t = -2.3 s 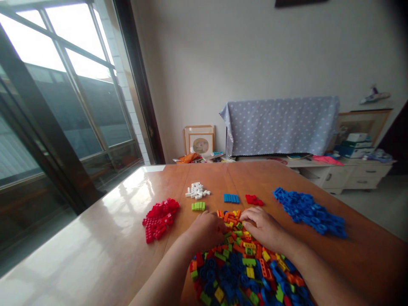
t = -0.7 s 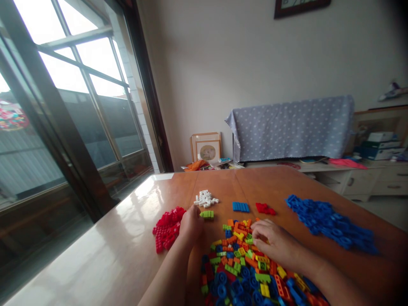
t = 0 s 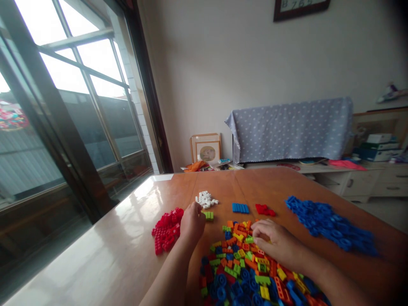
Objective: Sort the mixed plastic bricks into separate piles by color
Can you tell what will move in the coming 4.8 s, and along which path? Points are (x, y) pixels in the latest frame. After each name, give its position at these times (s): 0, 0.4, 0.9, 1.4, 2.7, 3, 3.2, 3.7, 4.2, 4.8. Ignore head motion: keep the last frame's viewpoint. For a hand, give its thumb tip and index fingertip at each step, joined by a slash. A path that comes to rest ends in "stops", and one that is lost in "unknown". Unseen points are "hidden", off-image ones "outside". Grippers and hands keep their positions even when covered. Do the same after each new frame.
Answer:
lime green brick: hidden (245, 237) hidden hidden (202, 215) stops
left hand: (199, 215)/(202, 213) (240, 236)/(243, 233) (220, 225)/(223, 225) (202, 220)/(204, 219) (199, 213)/(199, 216) (197, 216)/(200, 215) (198, 216)/(200, 215) (212, 223)/(214, 224) (229, 250)/(234, 249) (234, 281)/(235, 272)
right hand: (257, 239)/(259, 243) (252, 238)/(252, 240) (252, 237)/(249, 233) (253, 237)/(250, 234) (253, 237)/(250, 234) (254, 236)/(252, 233) (254, 236)/(251, 232) (258, 236)/(251, 232) (256, 262)/(248, 249) (255, 239)/(250, 236)

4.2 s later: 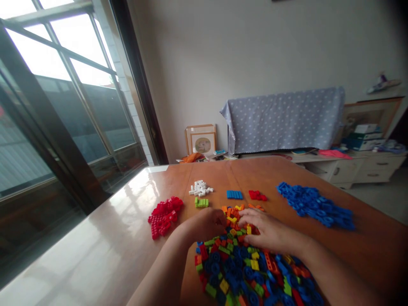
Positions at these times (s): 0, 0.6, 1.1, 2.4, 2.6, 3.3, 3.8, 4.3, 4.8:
lime green brick: hidden hidden hidden (239, 216) (238, 215) (204, 204) (196, 202) (203, 204) (204, 206)
left hand: (222, 231)/(227, 231) (227, 257)/(227, 250) (226, 235)/(225, 238) (198, 190)/(195, 190) (188, 198)/(188, 196) (191, 201)/(191, 198) stops
right hand: (247, 240)/(240, 230) (247, 221)/(242, 219) (244, 219)/(239, 217) (241, 219)/(236, 211) (241, 220)/(236, 211) (207, 207)/(205, 202) (199, 204)/(198, 201) (206, 205)/(204, 202) (219, 236)/(217, 238)

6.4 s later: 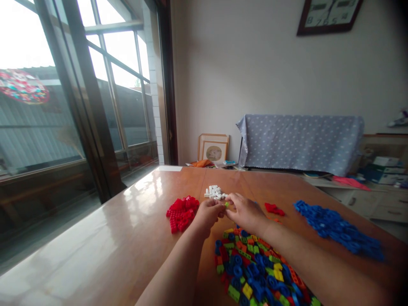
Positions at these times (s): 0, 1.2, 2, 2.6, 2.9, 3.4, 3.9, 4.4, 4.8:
lime green brick: (227, 205) (213, 204) (214, 204) (214, 204) (214, 204) hidden hidden hidden hidden
lime green brick: hidden hidden hidden hidden (227, 234) (227, 230) (227, 210) (212, 205) (209, 207)
left hand: (225, 206)/(223, 209) (208, 194)/(211, 202) (210, 195)/(212, 201) (212, 194)/(213, 202) (210, 192)/(213, 202) (217, 198)/(218, 203) (227, 208)/(227, 209) (213, 198)/(210, 197) (210, 198)/(208, 197)
right hand: (226, 209)/(227, 203) (217, 211)/(217, 202) (221, 208)/(223, 204) (224, 208)/(225, 207) (232, 230)/(229, 230) (233, 230)/(235, 232) (229, 214)/(227, 211) (229, 208)/(226, 203) (223, 208)/(222, 202)

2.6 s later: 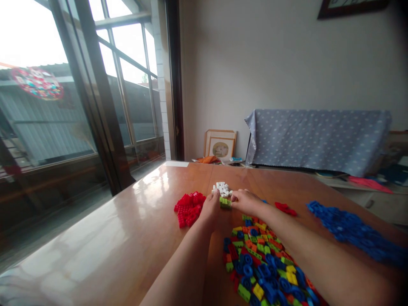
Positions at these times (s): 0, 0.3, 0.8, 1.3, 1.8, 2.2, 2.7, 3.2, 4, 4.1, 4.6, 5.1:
lime green brick: hidden (236, 232) (236, 227) (236, 207) (220, 202) (217, 203) (216, 202) (215, 201) (221, 201) stops
left hand: (220, 190)/(221, 198) (219, 189)/(221, 198) (226, 194)/(227, 200) (236, 205)/(236, 206) (222, 195)/(218, 194) (218, 194)/(216, 193) unknown
right hand: (233, 205)/(233, 204) (241, 228)/(238, 227) (242, 228)/(245, 230) (239, 211)/(236, 208) (237, 205)/(235, 200) (231, 205)/(229, 199) (233, 205)/(231, 199) (216, 202)/(217, 197) (232, 202)/(230, 196) (232, 203)/(230, 198) (229, 202)/(229, 201) (227, 203)/(228, 201)

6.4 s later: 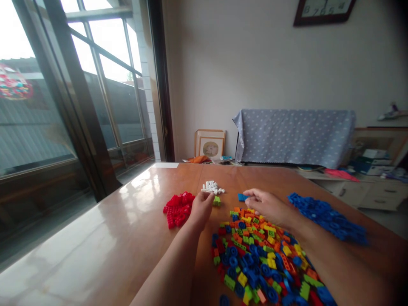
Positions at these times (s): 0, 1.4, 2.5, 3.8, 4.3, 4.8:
lime green brick: hidden hidden (216, 216) (214, 201) stops
left hand: (216, 193)/(214, 197) (237, 225)/(235, 222) (208, 215)/(209, 217) (211, 202)/(210, 205) stops
right hand: (247, 201)/(243, 195) (270, 208)/(268, 214) (268, 210)/(266, 215) (274, 207)/(271, 213) stops

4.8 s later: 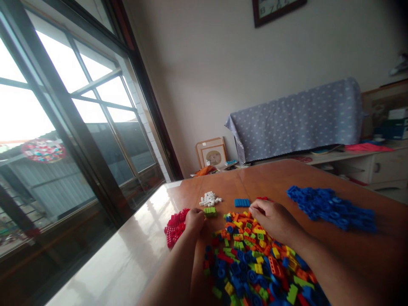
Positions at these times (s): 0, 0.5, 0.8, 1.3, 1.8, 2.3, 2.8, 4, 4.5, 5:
lime green brick: hidden hidden hidden hidden hidden hidden (238, 245) (234, 245) (222, 229) (213, 218)
left hand: (205, 215)/(205, 215) (222, 224)/(221, 220) (226, 237)/(227, 232) (217, 231)/(220, 227) (227, 241)/(227, 238) (200, 222)/(205, 220) (204, 225)/(208, 225) (227, 251)/(225, 256) (212, 229)/(212, 229) (206, 224)/(213, 223)

